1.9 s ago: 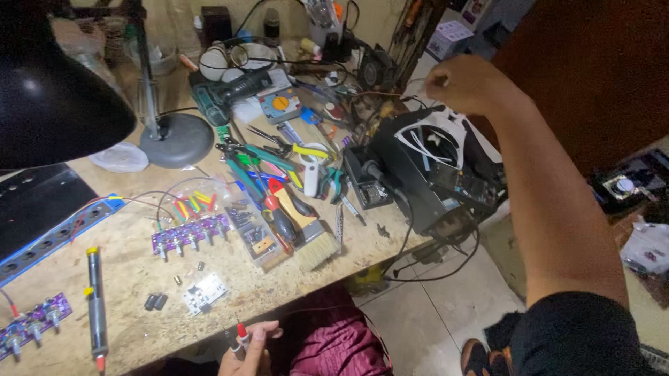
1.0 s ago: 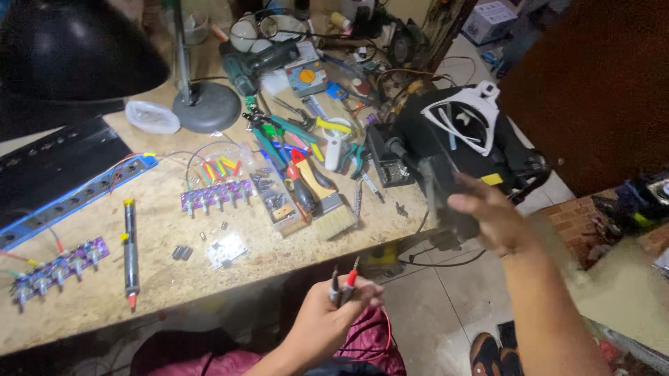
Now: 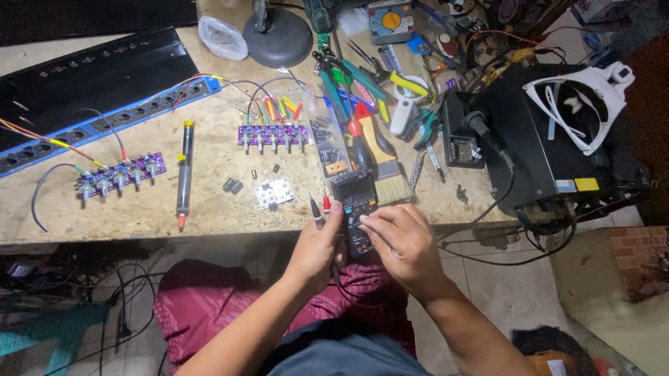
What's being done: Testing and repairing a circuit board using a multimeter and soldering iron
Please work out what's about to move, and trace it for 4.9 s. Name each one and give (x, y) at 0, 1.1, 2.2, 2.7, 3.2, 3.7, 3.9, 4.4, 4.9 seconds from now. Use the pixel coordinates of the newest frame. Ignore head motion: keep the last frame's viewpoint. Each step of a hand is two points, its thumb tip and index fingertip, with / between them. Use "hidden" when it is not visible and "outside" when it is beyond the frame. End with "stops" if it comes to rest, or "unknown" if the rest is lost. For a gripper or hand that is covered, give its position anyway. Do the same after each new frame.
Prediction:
black digital multimeter: (359, 214) (301, 218) (326, 173) stops
clear plastic parts box: (330, 148) (334, 139) (589, 177) outside (668, 150) (659, 134) (668, 141) outside outside
red test probe with lead: (326, 207) (270, 228) (300, 172) stops
black test probe with lead: (317, 213) (268, 240) (289, 178) stops
left hand: (336, 199)/(342, 230) (279, 222)/(288, 248) (309, 170)/(308, 209) (310, 166)/(314, 195) (309, 165)/(317, 189) (312, 164)/(316, 178) stops
right hand: (360, 227)/(359, 222) (332, 167)/(355, 125) (591, 204)/(639, 182) outside (659, 179)/outside (657, 162)/outside (645, 185)/(664, 144) outside outside

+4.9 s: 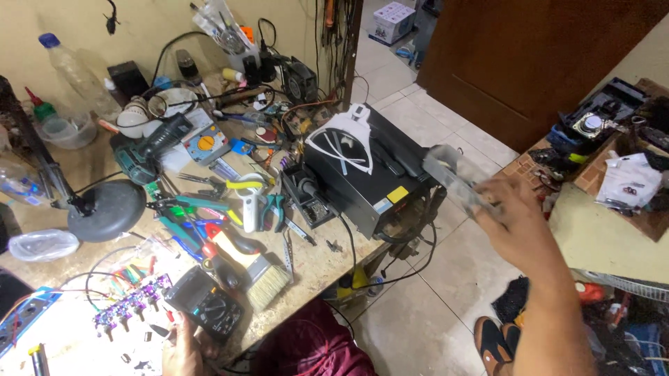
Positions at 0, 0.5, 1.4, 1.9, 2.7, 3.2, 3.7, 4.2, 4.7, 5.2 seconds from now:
black digital multimeter: (205, 303) (204, 303) (206, 301) (211, 303) (179, 314) (185, 315) (179, 316) (176, 308) (175, 308) (201, 326)
clear plastic parts box: (460, 182) (463, 188) (410, 155) stops
red test probe with lead: (170, 317) (170, 318) (174, 317) (168, 319) (157, 323) (169, 318) (145, 334) (141, 323) (141, 321) (172, 335)
black test probe with lead: (163, 332) (162, 332) (166, 330) (160, 333) (150, 339) (163, 335) (139, 354) (132, 341) (131, 338) (165, 352)
wide paintbrush with red-tipped handle: (256, 266) (256, 266) (256, 266) (256, 266) (256, 266) (256, 266) (256, 266) (245, 245) (254, 256) (254, 256)
tool with black and red handle: (223, 269) (223, 269) (223, 269) (223, 269) (223, 269) (223, 269) (223, 269) (212, 245) (224, 246) (224, 246)
left hand: (181, 312)/(200, 314) (177, 311)/(198, 321) (179, 310)/(198, 331) (179, 311)/(178, 305) (162, 318)/(186, 320) (173, 317)/(188, 309) (151, 330)/(169, 323) (144, 326)/(161, 317) (143, 312)/(168, 311) (177, 327)/(198, 324)
right hand: (474, 207)/(473, 192) (481, 210)/(477, 195) (420, 180)/(422, 168) (357, 207)/(356, 205) (177, 330)/(170, 320) (184, 329)/(177, 332) (217, 297)/(213, 275) (214, 265)/(200, 255) (207, 295)/(189, 291) (233, 310)/(216, 306)

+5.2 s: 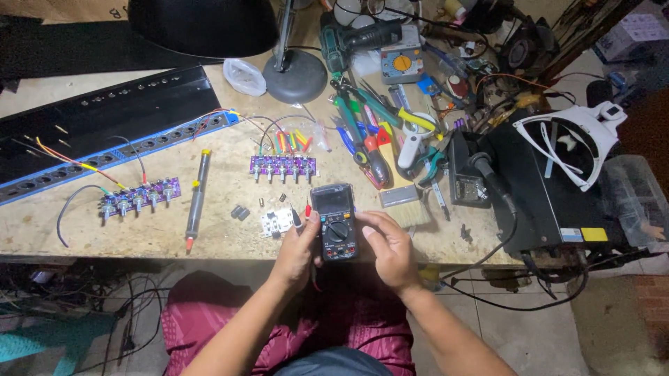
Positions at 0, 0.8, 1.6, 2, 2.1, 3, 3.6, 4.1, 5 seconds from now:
black digital multimeter: (336, 222) (345, 168) (344, 175) (344, 175) (344, 175) (344, 175) (346, 170) stops
red test probe with lead: (308, 213) (310, 197) (144, 213) (209, 319) (222, 340) (294, 297) (324, 169) hidden hidden
black test probe with lead: (298, 221) (302, 204) (142, 229) (204, 334) (217, 356) (291, 305) (323, 178) (323, 173) (326, 178)
left hand: (318, 210)/(328, 218) (322, 195)/(320, 190) (148, 212)/(169, 205) unknown
right hand: (368, 228)/(356, 215) (349, 127)/(345, 131) (328, 315)/(341, 315) (363, 338)/(356, 345) (316, 344)/(312, 346) (429, 238)/(411, 214) (365, 218)/(368, 205) (358, 208)/(357, 200) (366, 206)/(363, 192)

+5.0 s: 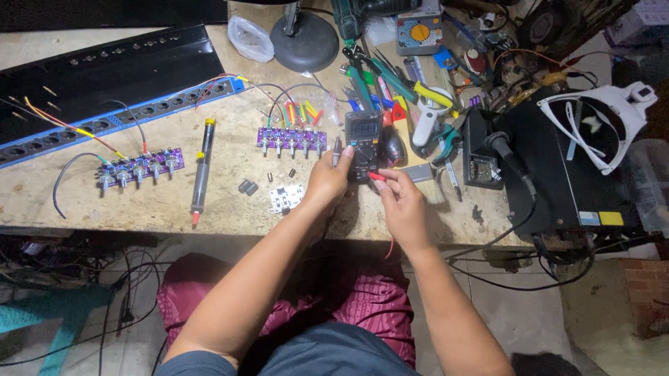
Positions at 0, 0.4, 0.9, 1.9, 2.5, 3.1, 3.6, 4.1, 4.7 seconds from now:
left hand: (346, 146)/(345, 155) (351, 146)/(346, 153) (351, 147)/(346, 152) (346, 153)/(343, 155) (353, 146)/(346, 148) (351, 115)/(349, 141) stops
right hand: (381, 182)/(379, 167) (375, 182)/(377, 172) (372, 182)/(372, 172) (362, 156)/(364, 152) (366, 154)/(369, 148) (368, 167)/(370, 159) (364, 171)/(372, 153) stops

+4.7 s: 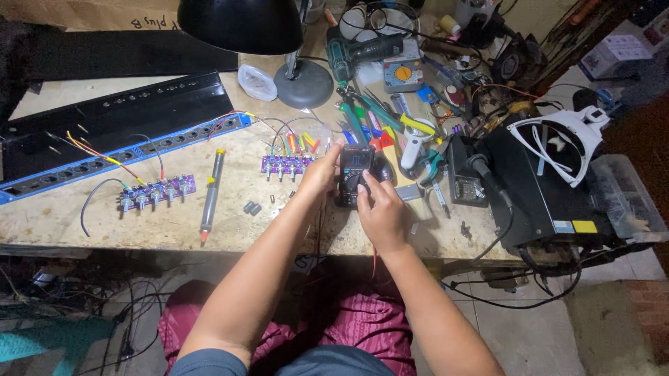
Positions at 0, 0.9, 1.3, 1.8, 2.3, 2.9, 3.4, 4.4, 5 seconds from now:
red test probe with lead: hidden (299, 238) (322, 232) (332, 230) (319, 221) (306, 216) (302, 222) (314, 228) (314, 227)
black test probe with lead: hidden (307, 274) (322, 258) (331, 253) (318, 243) (303, 237) (297, 244) (312, 252) (311, 249)
small white circuit board: (286, 216) (286, 216) (285, 216) (299, 203) stops
small black capacitor: (255, 209) (255, 209) (255, 209) (255, 209) (257, 207) (260, 206) (267, 215) (264, 219) (261, 218)
left hand: (344, 143)/(344, 165) (308, 236)/(334, 237) (282, 235)/(265, 219) (300, 221)/(287, 205) (258, 211)/(254, 202) (262, 208)/(262, 204) (267, 217)/(266, 208) (270, 224)/(267, 215) (279, 221)/(269, 210)
right hand: (361, 190)/(363, 174) (314, 271)/(302, 264) (316, 263)/(311, 247) (328, 258)/(326, 240) (315, 248)/(314, 232) (301, 245)/(298, 226) (295, 253)/(293, 234) (308, 258)/(307, 239) (307, 254)/(306, 237)

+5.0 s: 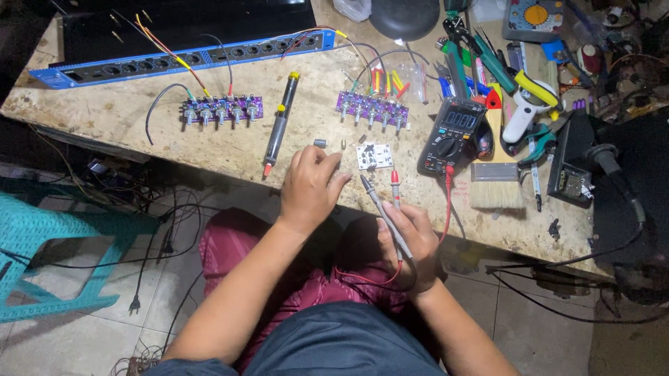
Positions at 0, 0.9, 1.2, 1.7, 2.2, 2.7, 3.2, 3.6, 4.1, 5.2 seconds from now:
red test probe with lead: (396, 193) (373, 220) (390, 188) (391, 179) stops
black test probe with lead: (387, 217) (327, 227) (288, 179) (294, 178) (298, 181) (299, 177) stops
left hand: (348, 173)/(339, 159) (320, 202)/(322, 187) (312, 171)/(309, 167) (321, 175)/(321, 168) (321, 174)/(326, 167) (321, 173)/(324, 167) stops
right hand: (381, 221)/(385, 203) (358, 226)/(358, 213) (376, 185)/(377, 175) (368, 178)/(370, 172) (364, 179)/(365, 174) stops

